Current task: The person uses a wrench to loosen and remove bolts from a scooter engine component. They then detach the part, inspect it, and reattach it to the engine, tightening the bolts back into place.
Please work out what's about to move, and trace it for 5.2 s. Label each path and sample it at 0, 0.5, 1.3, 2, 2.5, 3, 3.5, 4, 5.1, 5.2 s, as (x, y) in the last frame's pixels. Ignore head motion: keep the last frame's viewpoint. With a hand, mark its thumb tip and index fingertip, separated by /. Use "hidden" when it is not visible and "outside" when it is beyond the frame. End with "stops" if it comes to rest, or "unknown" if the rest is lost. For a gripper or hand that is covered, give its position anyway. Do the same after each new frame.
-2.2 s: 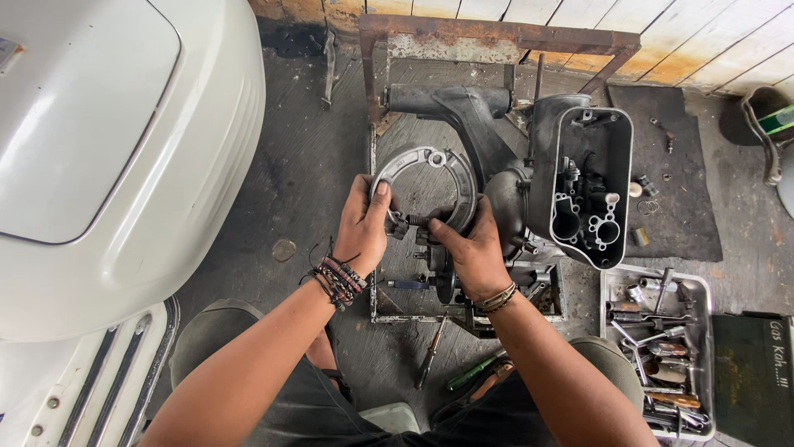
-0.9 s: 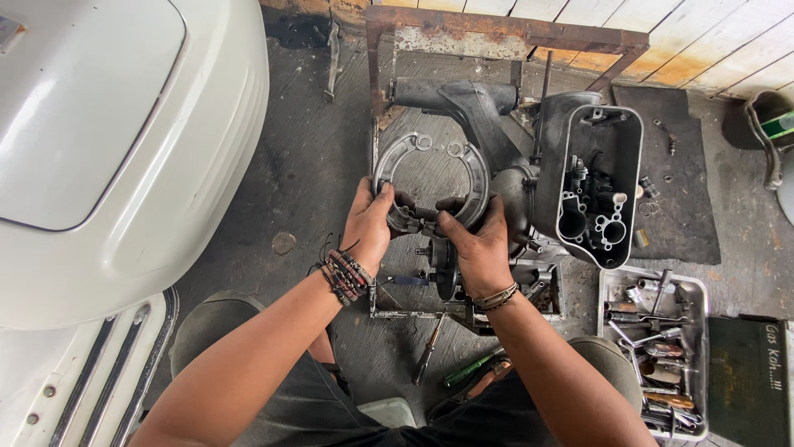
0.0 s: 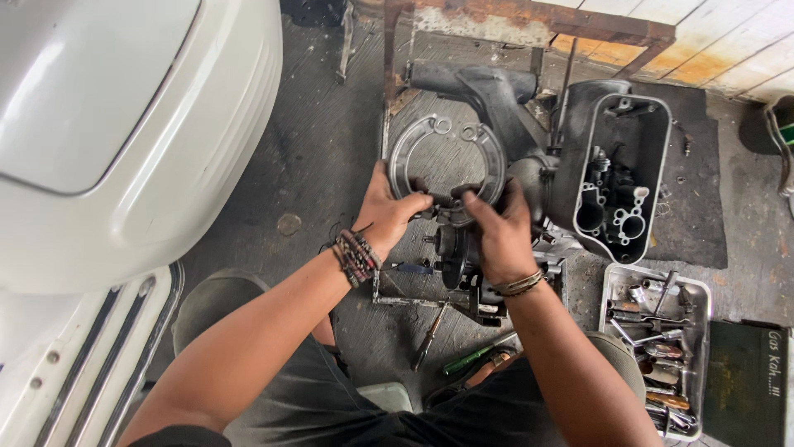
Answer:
pair of curved metal brake shoes with spring: (447, 170) (441, 199) (429, 236) (429, 240) (436, 244) (435, 248) (426, 253) (419, 257) (435, 246) (436, 245)
left hand: (430, 198)/(409, 174) (430, 222)/(418, 213) (423, 248)/(416, 236) (422, 224)/(426, 241) (427, 221)/(436, 242) (425, 219)/(434, 243) (433, 227)/(449, 243) (436, 222)/(434, 227) (429, 223)/(444, 244) (429, 224)/(441, 249)
right hand: (459, 190)/(478, 178) (466, 203)/(478, 194) (422, 254)/(453, 219) (410, 266)/(438, 234) (413, 275)/(445, 249) (407, 278)/(432, 270) (392, 273)/(412, 269) (394, 277)/(407, 273) (413, 268)/(433, 240) (418, 269)/(427, 221)

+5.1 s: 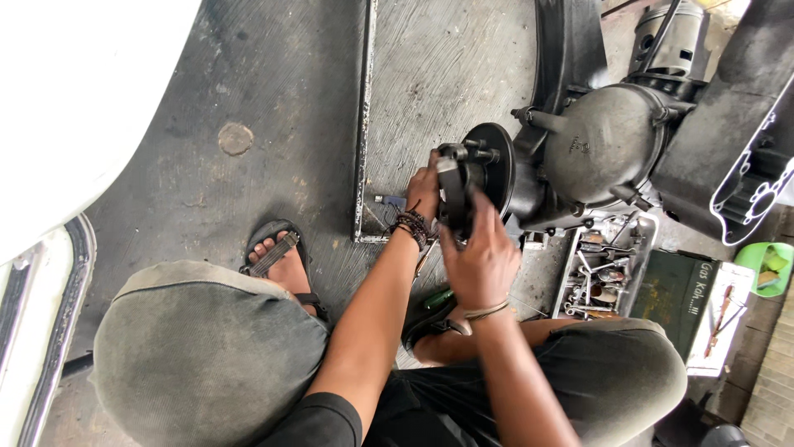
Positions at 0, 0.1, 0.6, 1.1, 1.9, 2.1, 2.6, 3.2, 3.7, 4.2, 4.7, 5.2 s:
pair of curved metal brake shoes with spring: (453, 189) (455, 188) (453, 175) (466, 178) stops
right hand: (441, 224)/(472, 191) (448, 225)/(470, 166) (464, 197)/(456, 147) (472, 192)/(469, 147) (474, 192)/(469, 146) (473, 192)/(469, 149) (481, 187)/(481, 149) (478, 180)/(482, 148) stops

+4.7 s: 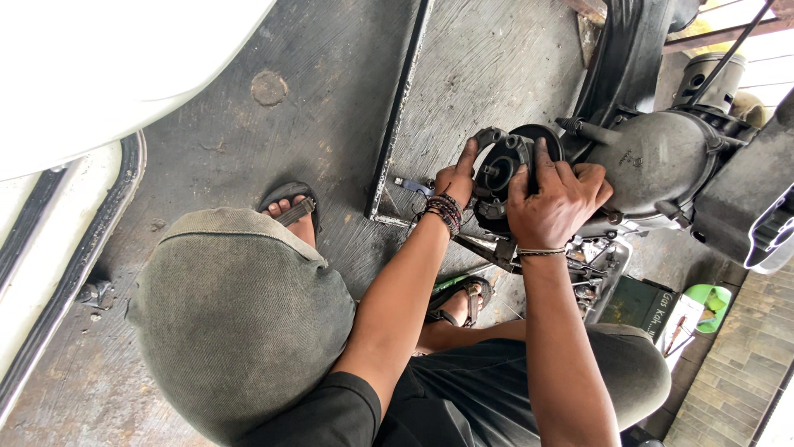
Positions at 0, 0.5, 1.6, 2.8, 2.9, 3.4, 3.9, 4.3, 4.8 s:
pair of curved metal brake shoes with spring: (505, 169) (505, 169) (506, 170) (505, 168) (505, 168) (504, 169) (514, 171) (516, 169) (521, 173)
left hand: (474, 142)/(477, 185) (474, 143)/(474, 184) (471, 143)/(474, 182) (477, 139)/(471, 172) (475, 138)/(469, 172) (466, 139)/(469, 172) (482, 147)/(473, 172) (485, 139)/(475, 158) (500, 135)/(485, 154)
right hand: (525, 172)/(538, 143) (525, 170)/(538, 142) (527, 169)/(541, 142) (530, 163)/(547, 134) (529, 163)/(547, 135) (533, 168)/(550, 145) (538, 174)/(565, 148) (557, 175)/(578, 149) (565, 181)/(582, 157)

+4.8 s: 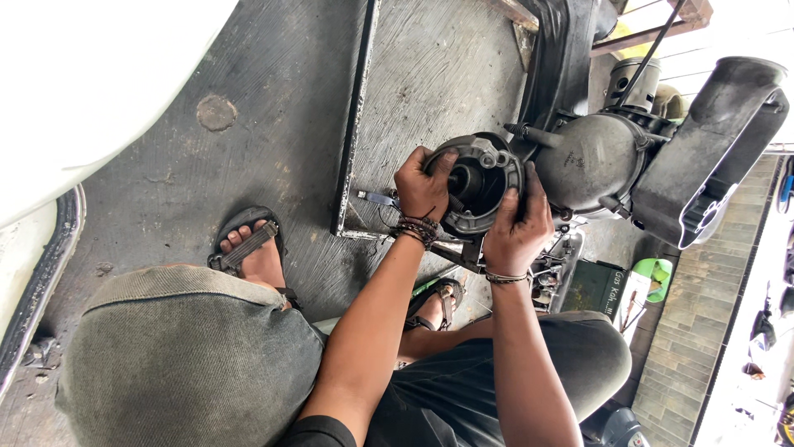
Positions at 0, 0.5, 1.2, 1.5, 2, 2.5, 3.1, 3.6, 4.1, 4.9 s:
pair of curved metal brake shoes with spring: (475, 184) (458, 183) (455, 182) (455, 182) (451, 182) (448, 181) (441, 176) (430, 166) (425, 164) (430, 187)
left hand: (452, 148)/(440, 167) (422, 152)/(428, 179) (425, 151)/(428, 176) (414, 150)/(420, 179) (409, 153)/(416, 179) (403, 160)/(416, 177) (409, 157)/(421, 175) (420, 171)/(437, 178) (405, 177)/(421, 171) (418, 179)/(432, 186)
right hand: (515, 190)/(528, 167) (485, 186)/(500, 162) (456, 193)/(480, 174) (454, 194)/(484, 176) (440, 189)/(474, 173) (432, 186)/(465, 168) (417, 178)/(453, 156) (402, 171)/(422, 146) (416, 188)/(426, 152) (431, 170)/(432, 149)

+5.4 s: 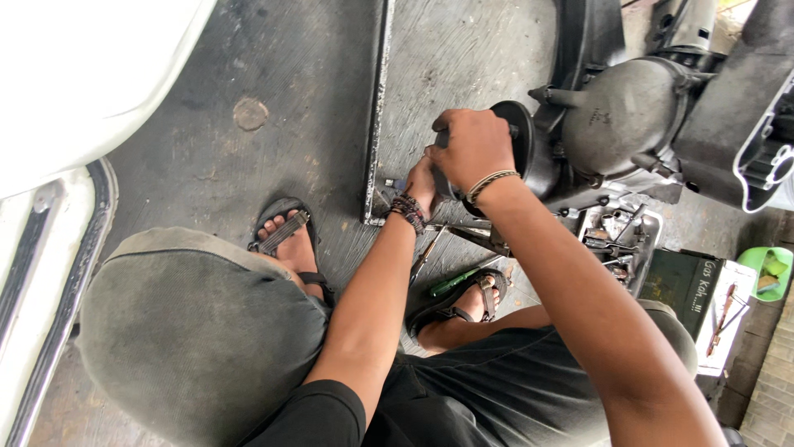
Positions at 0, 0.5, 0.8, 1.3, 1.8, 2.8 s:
pair of curved metal brake shoes with spring: (440, 159) (446, 153) (446, 160) (463, 151) stops
left hand: (433, 150)/(448, 161) (444, 145)/(453, 148) (434, 149)/(443, 141) (437, 136)/(449, 144) (443, 139)/(458, 147) (450, 139)/(456, 146)
right hand: (432, 146)/(435, 129) (438, 145)/(443, 130) (436, 146)/(439, 133) (457, 138)/(463, 119) (475, 156)/(478, 126) (464, 149)/(470, 117)

